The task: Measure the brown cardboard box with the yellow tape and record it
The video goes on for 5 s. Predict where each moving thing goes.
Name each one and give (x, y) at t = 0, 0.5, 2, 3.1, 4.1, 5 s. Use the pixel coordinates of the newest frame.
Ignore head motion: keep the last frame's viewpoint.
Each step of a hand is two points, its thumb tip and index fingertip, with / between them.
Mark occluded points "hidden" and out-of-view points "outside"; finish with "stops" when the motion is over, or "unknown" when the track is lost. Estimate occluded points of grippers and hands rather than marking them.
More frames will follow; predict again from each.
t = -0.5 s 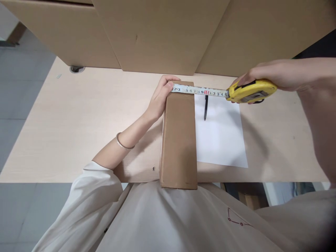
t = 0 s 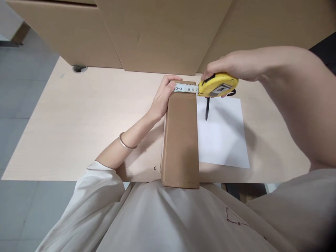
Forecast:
brown cardboard box: (181, 134) (181, 135) (160, 126) (166, 128) stops
yellow tape measure: (218, 86) (218, 84) (197, 130) stops
black pen: (207, 108) (207, 108) (207, 108) (207, 108) (222, 104) (222, 106)
left hand: (175, 77)/(180, 81) (176, 76)/(180, 81) (139, 111)/(144, 105) (149, 119)/(148, 106) stops
right hand: (196, 74)/(205, 86) (196, 73)/(201, 91) (196, 124)/(196, 132) (206, 108)/(214, 115) (195, 112)/(204, 111) (197, 113)/(205, 113)

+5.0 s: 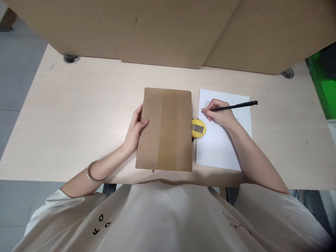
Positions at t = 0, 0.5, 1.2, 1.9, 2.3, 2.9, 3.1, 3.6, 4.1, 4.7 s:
black pen: (231, 107) (232, 107) (231, 107) (233, 106) (233, 108) (230, 109) (231, 108) (233, 104) (215, 105) (209, 113)
right hand: (200, 112)/(209, 112) (199, 111)/(209, 112) (200, 112)/(208, 113) (202, 113)/(210, 112) (200, 111)/(210, 112) (197, 113)/(209, 114) (198, 113)/(209, 114) (202, 113)/(211, 113) (211, 112)/(219, 121) (190, 136)/(197, 123)

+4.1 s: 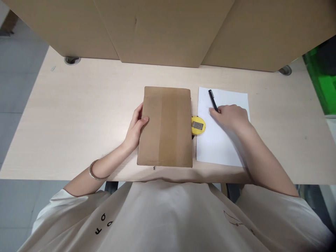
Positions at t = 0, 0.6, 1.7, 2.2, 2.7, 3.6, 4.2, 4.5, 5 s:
yellow tape measure: (198, 126) (197, 125) (220, 96) (220, 97) (186, 91) (195, 86) (211, 89) (208, 89) (207, 89)
black pen: (214, 102) (209, 110) stops
left hand: (148, 117)/(146, 103) (149, 117)/(146, 103) (148, 117)/(147, 103) (149, 117)/(147, 104) (130, 86)/(140, 80) (146, 86)/(153, 90) stops
right hand: (211, 110)/(218, 119) (190, 133)/(196, 121) (230, 78)/(200, 84) (224, 76)/(197, 91) (166, 83)/(175, 90) (174, 86)/(184, 95) (196, 82)/(199, 100) (194, 83)/(199, 97) (188, 89)/(195, 98)

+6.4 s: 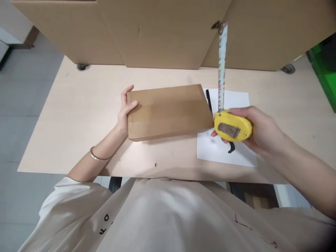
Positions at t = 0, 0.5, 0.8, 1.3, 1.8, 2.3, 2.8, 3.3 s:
brown cardboard box: (169, 112) (166, 121) (167, 123) (167, 123) stops
yellow tape measure: (233, 127) (204, 108) (189, 98) (193, 98) (222, 99) stops
left hand: (135, 101)/(133, 88) (125, 95)/(138, 95) (124, 91)/(139, 97) (136, 96)/(139, 98) (138, 97)/(142, 98) (138, 97)/(142, 98) (138, 96)/(142, 98) (123, 92)/(141, 93)

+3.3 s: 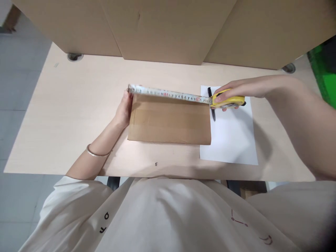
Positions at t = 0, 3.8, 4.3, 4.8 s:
brown cardboard box: (170, 120) (176, 115) (177, 116) (165, 115)
yellow tape measure: (228, 100) (220, 56) (220, 56) (227, 55)
left hand: (122, 88)/(141, 88) (179, 45)/(181, 57) (175, 49)/(182, 57) unknown
right hand: (211, 101)/(221, 105) (200, 43)/(207, 65) (205, 5)/(203, 35) (207, 42)/(206, 63)

